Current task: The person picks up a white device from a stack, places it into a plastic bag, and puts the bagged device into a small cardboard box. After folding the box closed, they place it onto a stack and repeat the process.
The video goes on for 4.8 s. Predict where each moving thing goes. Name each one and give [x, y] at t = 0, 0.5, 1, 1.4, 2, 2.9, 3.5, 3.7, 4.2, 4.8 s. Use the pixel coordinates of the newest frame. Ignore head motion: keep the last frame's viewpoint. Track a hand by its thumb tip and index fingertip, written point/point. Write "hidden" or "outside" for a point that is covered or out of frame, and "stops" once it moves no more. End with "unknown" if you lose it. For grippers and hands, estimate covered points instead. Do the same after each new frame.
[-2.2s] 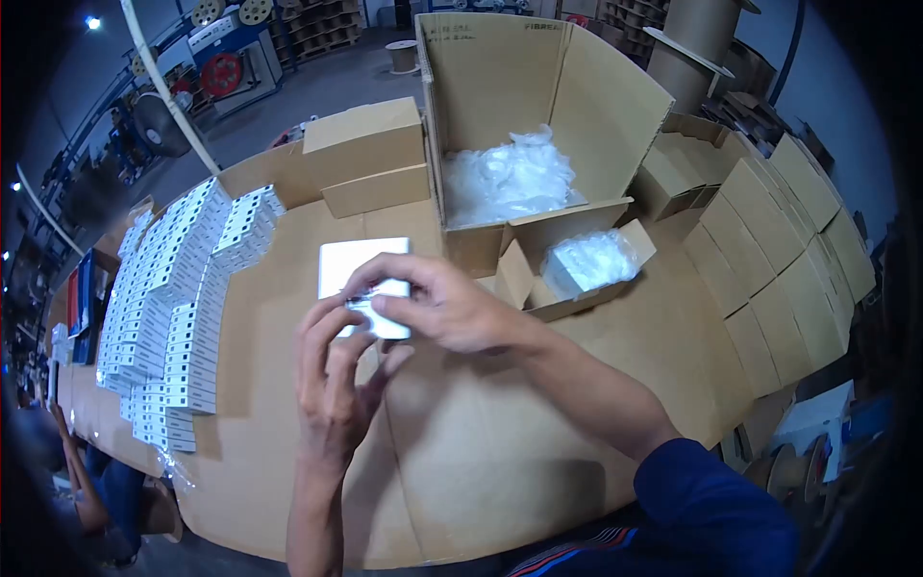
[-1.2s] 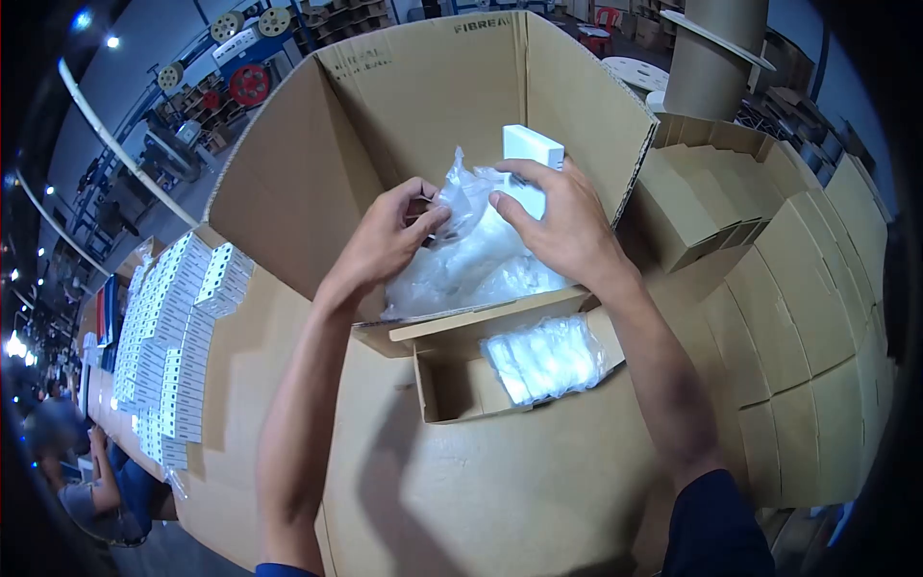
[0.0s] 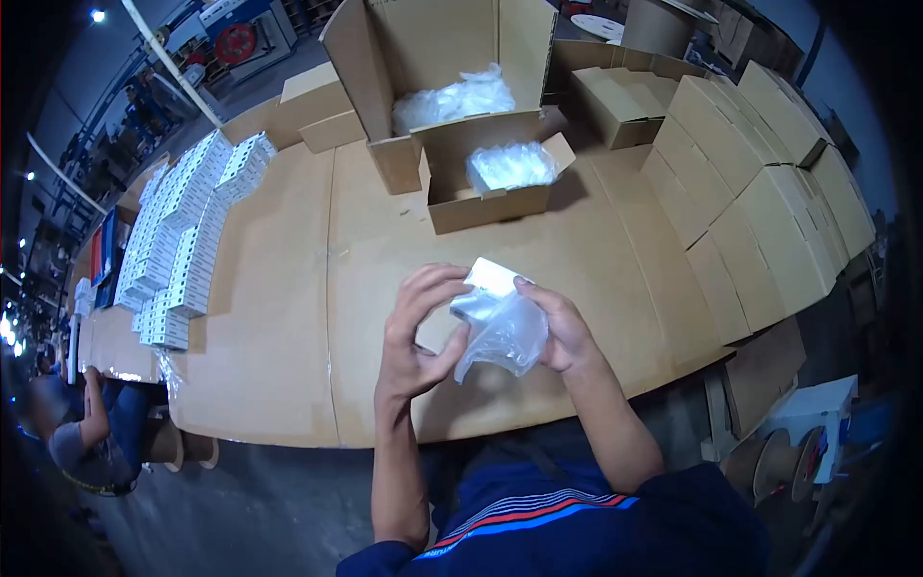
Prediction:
white square device: [495, 286] [526, 294] [526, 278] [532, 286] [525, 293] [531, 298] [554, 257] [542, 235] [473, 263] [481, 289]
clear plastic bag: [499, 330] [480, 332] [488, 337] [482, 315] [501, 340] [476, 318] [480, 318] [489, 325] [490, 321] [487, 329]
left hand: [456, 330]/[461, 280] [451, 306]/[454, 306] [446, 324]/[465, 335] [460, 316]/[445, 289] [486, 321]/[475, 313] [472, 292]/[424, 258] [502, 344]/[476, 310] [508, 349]/[482, 316] [508, 338]/[480, 303] [445, 310]/[464, 295]
right hand: [522, 281]/[494, 286] [530, 310]/[509, 307] [523, 308]/[520, 299] [509, 320]/[518, 315] [507, 329]/[516, 317] [516, 332]/[520, 324] [568, 271]/[567, 246] [565, 243]/[568, 213] [513, 265]/[486, 264] [524, 272]/[510, 237]

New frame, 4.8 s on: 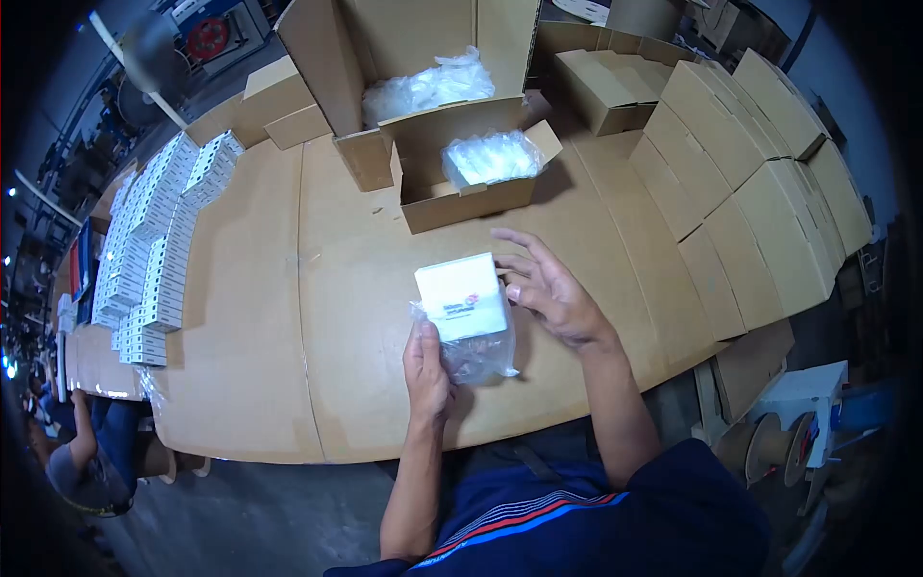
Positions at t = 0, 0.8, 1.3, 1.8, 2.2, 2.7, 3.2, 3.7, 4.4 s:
white square device: [461, 297] [466, 315] [470, 319] [460, 323] [467, 318] [473, 214] [449, 157] [444, 170] [447, 170]
clear plastic bag: [470, 340] [464, 310] [470, 313] [459, 319] [468, 321] [473, 214] [447, 157] [444, 170] [447, 170]
left hand: [423, 323]/[443, 304] [417, 317]/[426, 287] [435, 308]/[455, 306] [412, 308]/[431, 293] [460, 329]/[452, 304] [435, 268]/[404, 219] [425, 245]/[401, 200] [425, 247]/[401, 200] [183, 282]/[171, 264]
right hand: [510, 284]/[492, 242] [484, 309]/[484, 279] [489, 303]/[479, 296] [481, 334]/[466, 306] [485, 325]/[478, 299] [505, 227]/[507, 206] [459, 179]/[463, 164] [456, 184]/[462, 182] [234, 233]/[209, 212]

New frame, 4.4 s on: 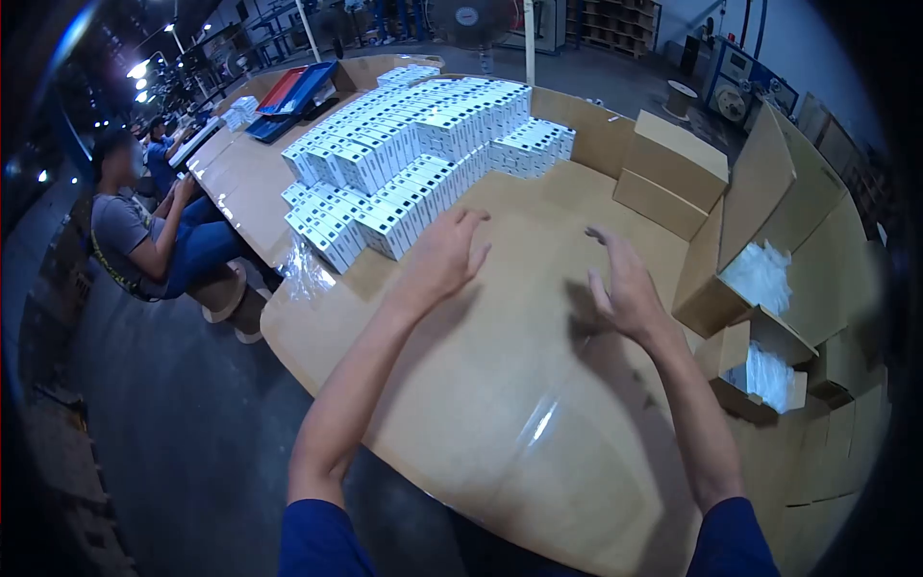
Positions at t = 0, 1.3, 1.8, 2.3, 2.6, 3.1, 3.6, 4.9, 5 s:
white square device: hidden [439, 132] [589, 235] [818, 277] [823, 268] [830, 271] [808, 221] [745, 477] [738, 490]
clear plastic bag: hidden hidden hidden hidden hidden [785, 259] [795, 241] [716, 519] [711, 516]
left hand: [484, 250]/[485, 219] [426, 154]/[431, 142] [570, 283]/[581, 266] [774, 277]/[775, 271] [761, 286]/[772, 282] [793, 239]/[788, 229] [799, 213]/[793, 207] [713, 516]/[743, 505] [710, 512]/[719, 501]
right hand: [598, 273]/[594, 229] [471, 140]/[456, 105] [596, 265]/[588, 229] [814, 299]/[805, 284] [818, 283]/[812, 264] [824, 276]/[824, 255] [797, 232]/[796, 226] [750, 484]/[731, 489] [745, 495]/[722, 493]

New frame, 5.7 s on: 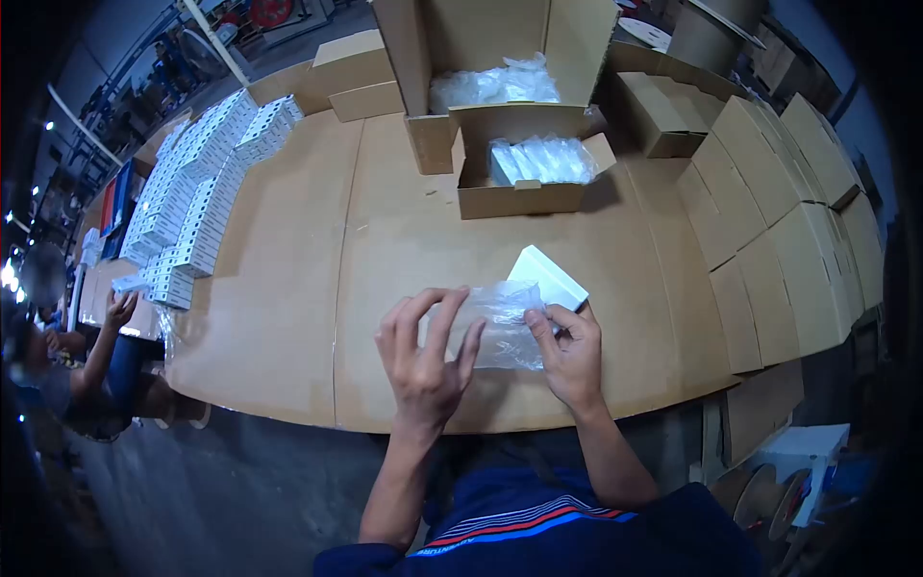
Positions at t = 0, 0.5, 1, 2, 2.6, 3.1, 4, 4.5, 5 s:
white square device: [545, 281] [524, 296] [535, 285] [467, 273] [473, 298] [464, 298] [474, 322] [465, 314] [475, 303]
clear plastic bag: [495, 326] [476, 337] [460, 309] [474, 340] [478, 338] [478, 338] [471, 321] [462, 305] [472, 298]
left hand: [472, 320]/[458, 295] [458, 303]/[448, 305] [483, 347]/[447, 297] [491, 358]/[458, 319] [486, 347]/[463, 311] [426, 319]/[448, 302] [420, 306]/[439, 279] [412, 301]/[430, 275] [460, 304]/[455, 280]
right hand: [527, 315]/[532, 312] [503, 334]/[509, 328] [507, 327]/[515, 319] [492, 268]/[518, 248] [480, 272]/[489, 260] [514, 292]/[512, 271] [516, 295]/[505, 286] [527, 269]/[508, 252] [494, 313]/[499, 273]

